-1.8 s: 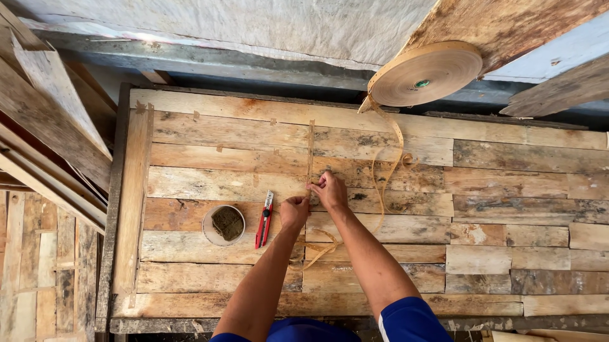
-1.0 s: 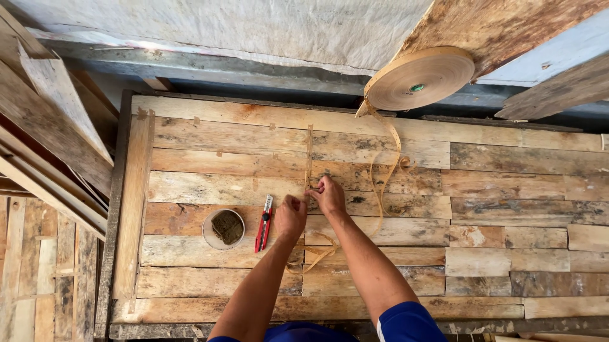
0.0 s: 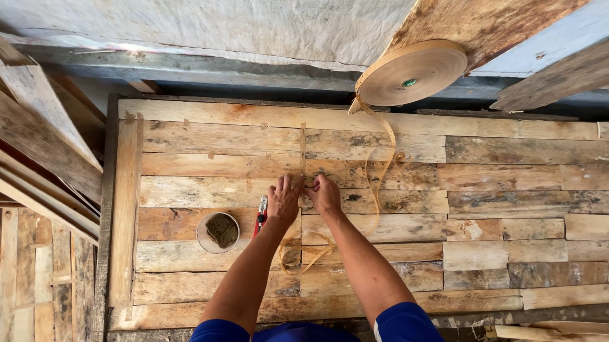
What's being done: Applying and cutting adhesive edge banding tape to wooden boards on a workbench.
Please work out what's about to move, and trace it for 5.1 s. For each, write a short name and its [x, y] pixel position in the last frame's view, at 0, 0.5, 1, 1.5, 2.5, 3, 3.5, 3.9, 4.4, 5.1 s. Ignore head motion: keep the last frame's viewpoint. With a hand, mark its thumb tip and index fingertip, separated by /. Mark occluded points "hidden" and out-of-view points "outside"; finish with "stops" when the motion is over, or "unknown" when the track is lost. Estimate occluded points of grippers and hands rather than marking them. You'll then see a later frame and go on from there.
left hand: [291, 199]/[300, 174] [290, 198]/[301, 172] [290, 195]/[301, 171] [293, 197]/[302, 171] [293, 198]/[302, 172] [297, 199]/[302, 170] [289, 191]/[300, 168] [296, 190]/[294, 165] stops
right hand: [303, 190]/[315, 187] [304, 190]/[314, 188] [301, 192]/[315, 188] [299, 198]/[313, 188] [300, 202]/[313, 189] [300, 206]/[313, 185] [305, 192]/[313, 187] [302, 176]/[319, 186] [300, 168]/[316, 182] [304, 182]/[315, 185]

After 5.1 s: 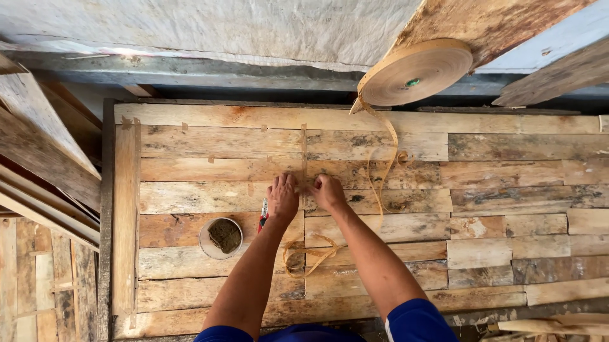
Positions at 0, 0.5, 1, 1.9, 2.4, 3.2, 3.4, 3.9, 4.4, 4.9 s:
long strip of brown tape: [321, 258] [321, 258] [321, 258] [321, 258] [321, 258] [321, 258] [323, 256] [326, 251] [323, 240] [312, 246]
left hand: [298, 194]/[295, 181] [297, 196]/[295, 183] [297, 197]/[294, 183] [297, 198]/[294, 185] [294, 202]/[296, 187] [297, 227]/[294, 220] [295, 239]/[287, 242] [307, 248]/[311, 236] [278, 244]/[275, 242] [299, 251]/[297, 248]
right hand: [304, 187]/[316, 190] [303, 185]/[317, 193] [301, 189]/[316, 192] [300, 201]/[314, 191] [302, 207]/[313, 189] [305, 206]/[313, 192] [321, 210]/[321, 212] [348, 252]/[338, 243] [365, 240]/[368, 236] [374, 232]/[375, 235]

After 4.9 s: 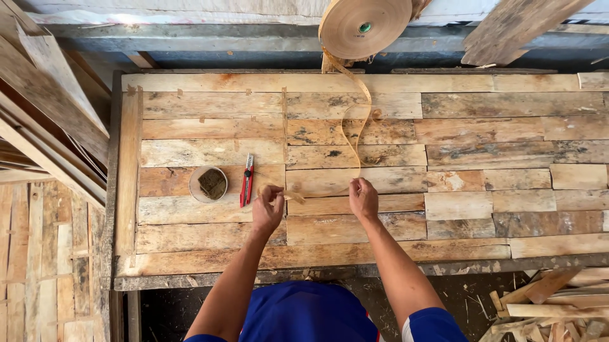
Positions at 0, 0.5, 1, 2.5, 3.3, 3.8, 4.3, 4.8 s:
long strip of brown tape: [297, 196] [299, 192] [319, 190] [304, 157] [302, 157] [265, 184] [227, 192] [225, 177]
left hand: [280, 192]/[279, 190] [302, 189]/[286, 173] [293, 215]/[282, 204] [310, 168]/[310, 169] [296, 163]/[296, 164] [272, 196]/[271, 193] [188, 216]/[188, 222] [227, 190]/[225, 186]
right hand: [352, 179]/[354, 183] [300, 211]/[300, 209] [357, 169]/[356, 171] [340, 151]/[341, 144] [395, 136]/[420, 133] [268, 189]/[272, 192] [284, 160]/[285, 162] [235, 181]/[232, 178]

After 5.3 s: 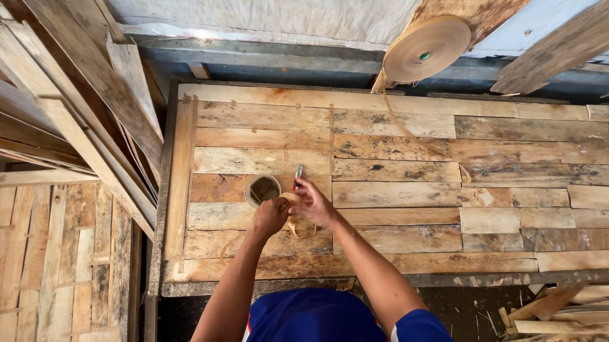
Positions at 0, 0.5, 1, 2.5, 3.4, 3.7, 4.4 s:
plastic cup with brown sponge: [264, 191] [264, 191] [263, 195] [416, 161] [421, 164] stops
long strip of brown tape: [289, 201] [294, 207] [288, 227] [346, 230] [328, 234] [325, 235] [321, 232]
left hand: [292, 206]/[290, 205] [278, 210]/[276, 214] [281, 222]/[278, 224] [397, 202]/[393, 204] [374, 207]/[371, 208] [369, 208]/[365, 207] [359, 202]/[355, 204]
right hand: [293, 203]/[298, 180] [332, 184]/[356, 167] [274, 190]/[280, 194] [413, 175]/[413, 170] [375, 209]/[374, 201] [375, 205]/[373, 201] [361, 200]/[361, 203]

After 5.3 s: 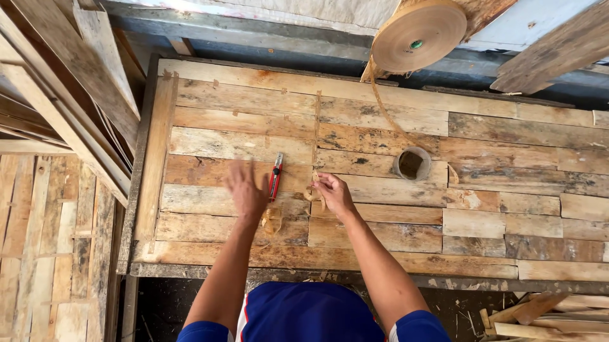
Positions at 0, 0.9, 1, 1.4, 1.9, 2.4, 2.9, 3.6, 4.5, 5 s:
red utility knife: [275, 178] [275, 178] [275, 178] [275, 178] [275, 178] [275, 178] [267, 175] [283, 169] [310, 204] [309, 205]
long strip of brown tape: [272, 219] [258, 218] [258, 218] [261, 217] [260, 217] [253, 216] [233, 201] [233, 203] [237, 206] [237, 206]
left hand: [265, 173]/[252, 155] [293, 192]/[294, 197] [298, 191]/[297, 196] [301, 192]/[300, 194] [300, 192]/[300, 192] [286, 191]/[282, 180] [242, 186]/[235, 171] [257, 191]/[256, 178] [292, 212]/[302, 189] [291, 212]/[302, 189]
right hand: [316, 184]/[315, 174] [316, 194]/[323, 170] [317, 200]/[323, 175] [317, 201]/[323, 175] [318, 199]/[323, 176] [311, 195]/[317, 175] [261, 180]/[276, 170] [278, 169]/[286, 166] [310, 219]/[318, 196] [308, 220]/[317, 197]

